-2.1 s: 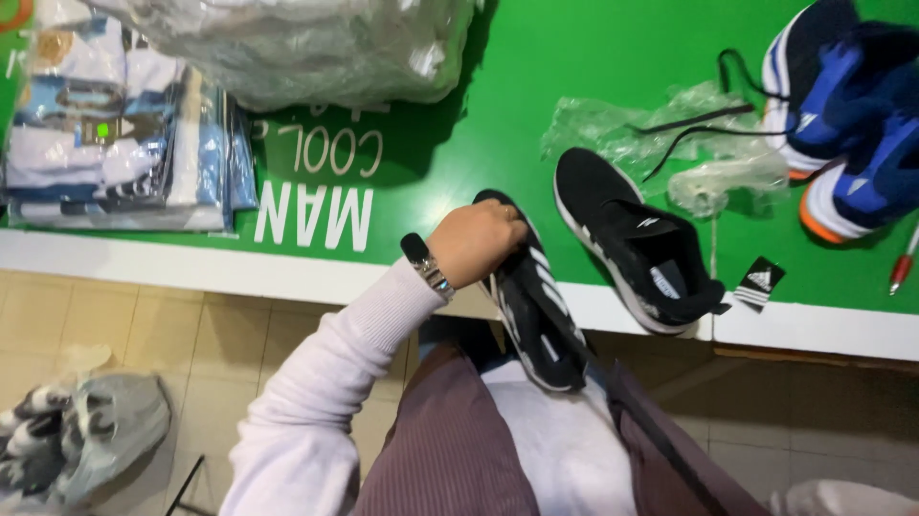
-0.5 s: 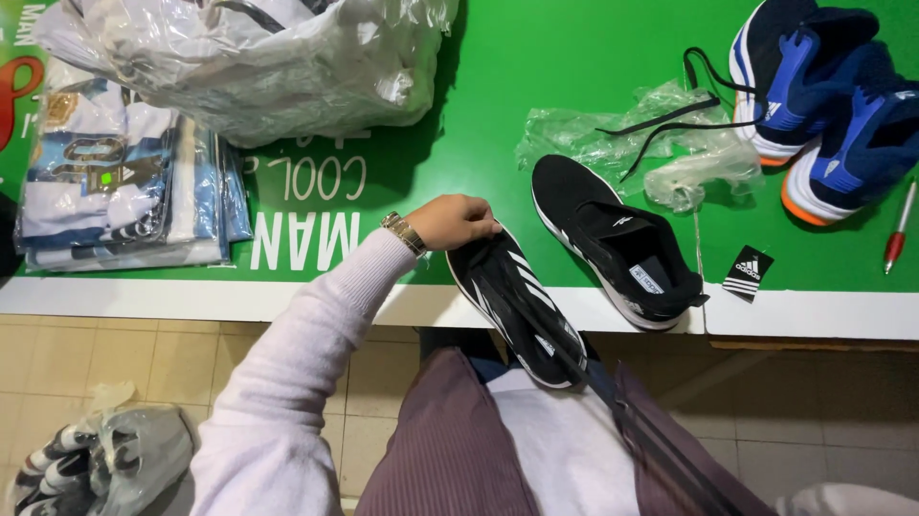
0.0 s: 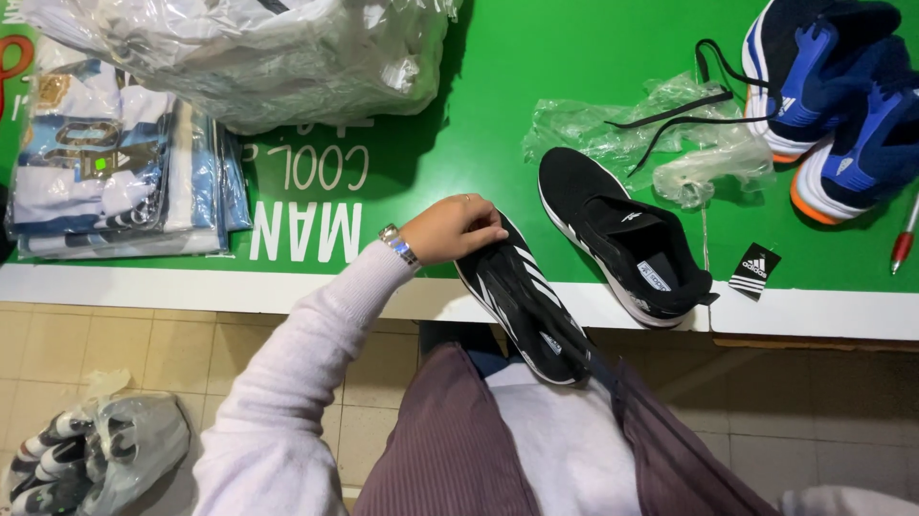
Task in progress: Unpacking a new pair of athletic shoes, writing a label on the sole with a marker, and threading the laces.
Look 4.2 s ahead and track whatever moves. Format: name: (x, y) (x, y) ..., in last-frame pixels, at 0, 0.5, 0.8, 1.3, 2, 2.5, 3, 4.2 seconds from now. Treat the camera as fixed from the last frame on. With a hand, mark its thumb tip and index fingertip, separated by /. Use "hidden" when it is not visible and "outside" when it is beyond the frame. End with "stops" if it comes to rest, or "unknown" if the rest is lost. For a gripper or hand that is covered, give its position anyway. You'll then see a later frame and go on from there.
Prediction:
black sneaker with white stripes: (518, 295) (501, 281) (505, 299) (500, 302) (479, 299) (474, 301) (480, 297) (482, 299)
black shoelace: hidden (665, 224) (557, 260) (555, 263) (534, 256) (545, 291) (466, 273) (471, 269)
left hand: (501, 240)/(491, 233) (532, 366)/(518, 328) (493, 285)/(471, 246) (472, 264)/(458, 239) (488, 332)/(455, 329) (466, 308)/(445, 280) (442, 299)/(450, 286) (461, 275)/(454, 279)

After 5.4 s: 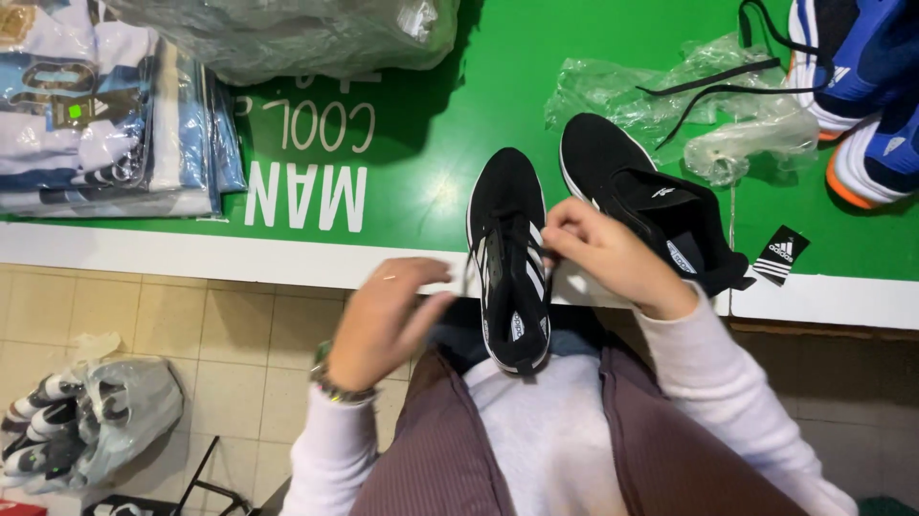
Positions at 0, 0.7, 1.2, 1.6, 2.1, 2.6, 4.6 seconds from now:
black shoelace: (505, 244) (552, 280) (516, 258) (511, 236) (518, 236) (523, 232) hidden
left hand: (440, 293)/(434, 269) (470, 286)/(467, 278) (509, 271)/(518, 249) (518, 268)/(510, 256) (511, 245)/(504, 239) (516, 235)/(505, 241) (498, 272)/(472, 247)
right hand: (548, 242)/(548, 241) (682, 314)/(665, 279) (552, 265)/(543, 242) (516, 237)/(517, 230) (547, 261)/(537, 236) (552, 255)/(540, 234) unknown

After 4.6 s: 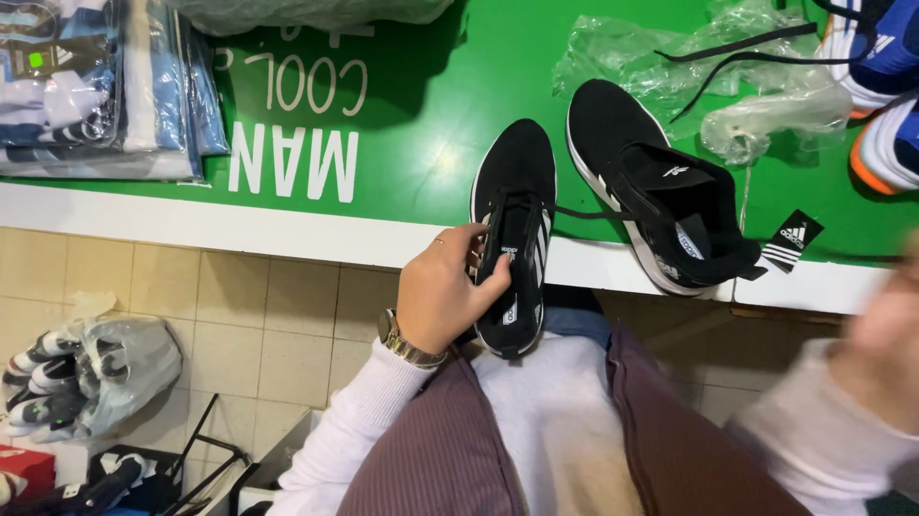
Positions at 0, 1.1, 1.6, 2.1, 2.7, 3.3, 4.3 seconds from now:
black shoelace: hidden (504, 215) (497, 225) (498, 229) (446, 221) (342, 263) (485, 219)
left hand: (504, 257)/(477, 229) (470, 242)/(473, 224) (482, 247)/(478, 234) (498, 245)/(486, 232) (401, 211)/(405, 216) (172, 290)/(182, 301) (475, 234)/(465, 234)

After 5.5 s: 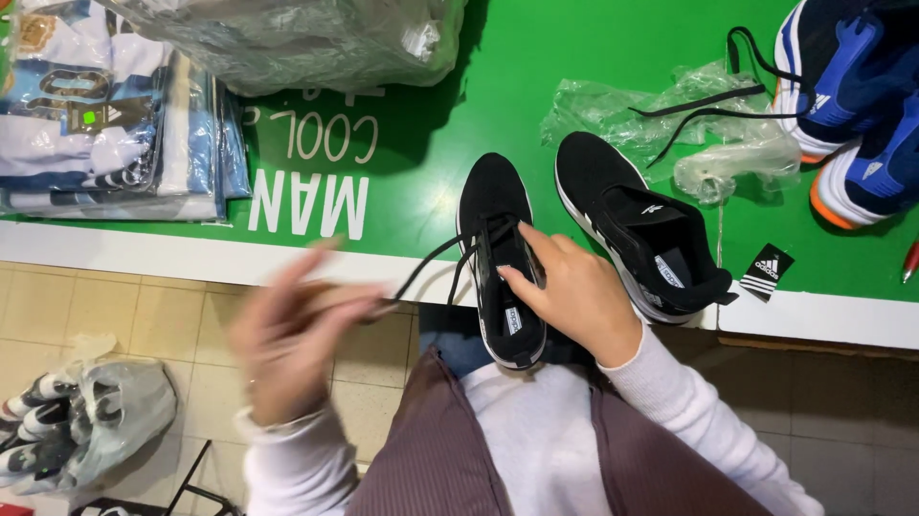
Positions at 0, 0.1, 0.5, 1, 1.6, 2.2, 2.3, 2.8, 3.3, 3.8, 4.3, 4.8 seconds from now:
black shoelace: (435, 255) (460, 253) (502, 270) (511, 245) (521, 233) (521, 234) (523, 233) (526, 231) (543, 231) (621, 226) (635, 247) (498, 245)
left hand: (342, 312)/(309, 252) (446, 290)/(435, 222) (502, 287)/(507, 228) (508, 250)/(505, 245) (514, 246)/(507, 251) (507, 252)/(504, 254) (512, 249)/(506, 251) (520, 242)/(511, 243) (520, 269)/(504, 240) (516, 290)/(486, 289) (514, 286)/(484, 281) (475, 280)/(473, 272)
right hand: (507, 272)/(523, 228) (510, 278)/(509, 232) (521, 289)/(510, 269) (523, 277)/(533, 229) (561, 261)/(548, 245) (559, 261)/(547, 243) (555, 261)/(544, 236) (541, 241)/(535, 234) (572, 231)/(573, 223) (830, 210)/(810, 204) (905, 248)/(888, 247) (516, 266)/(512, 249)

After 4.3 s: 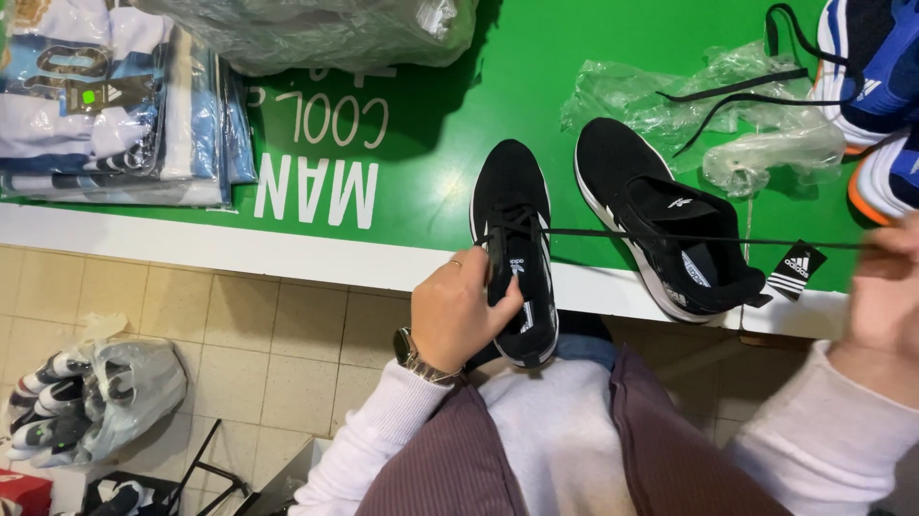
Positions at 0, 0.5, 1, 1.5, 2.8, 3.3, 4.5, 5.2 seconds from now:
black shoelace: (646, 236) (501, 237) (500, 239) (491, 242) (496, 237) (501, 237) (406, 270) (524, 230)
left hand: (516, 279)/(486, 273) (477, 270)/(475, 261) (478, 273)/(476, 268) (478, 257)/(478, 260) (502, 288)/(488, 239) (496, 273)/(479, 230) (242, 306)/(235, 301) (528, 254)/(523, 249)
right hand: outside/(918, 244) (520, 258)/(516, 241) (505, 259)/(510, 253) (502, 263)/(502, 251) (519, 276)/(527, 202) (551, 265)/(552, 198) (531, 275)/(552, 198) (563, 257)/(563, 242)

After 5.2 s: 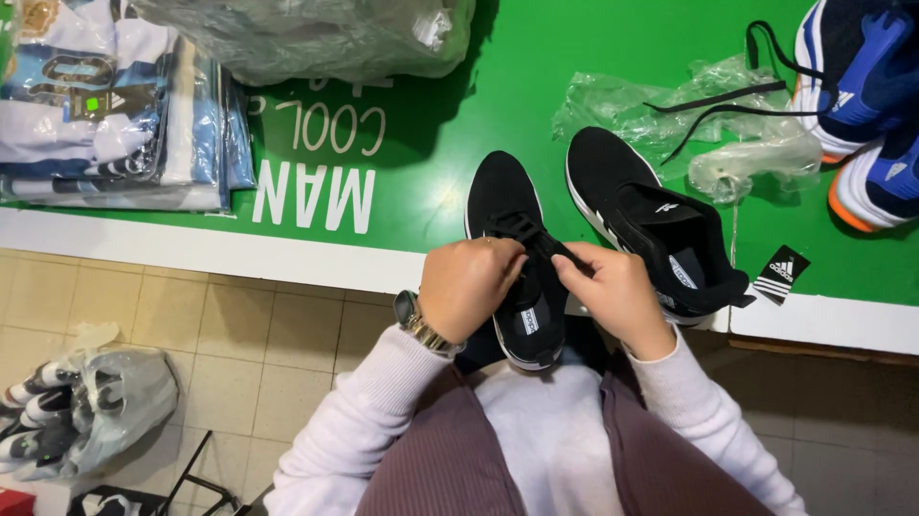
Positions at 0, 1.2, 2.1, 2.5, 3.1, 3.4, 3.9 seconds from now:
black sneaker with white stripes: (517, 261) (522, 260) (511, 246) (494, 234) (513, 230) (527, 227) (523, 228)
black shoelace: (520, 236) (534, 232) (541, 255) (569, 256) (573, 263) (527, 246) (512, 259)
left hand: (524, 260)/(519, 255) (537, 251)/(530, 250) (487, 289)/(454, 302) (456, 280)/(429, 289) (496, 302)/(464, 306) (513, 312)/(485, 310) (520, 315)/(491, 310)
right hand: (557, 263)/(558, 248) (557, 252)/(552, 240) (574, 252)/(572, 246) (739, 239)/(719, 244) (646, 278)/(644, 255) (567, 271)/(531, 255) (550, 285)/(531, 266)

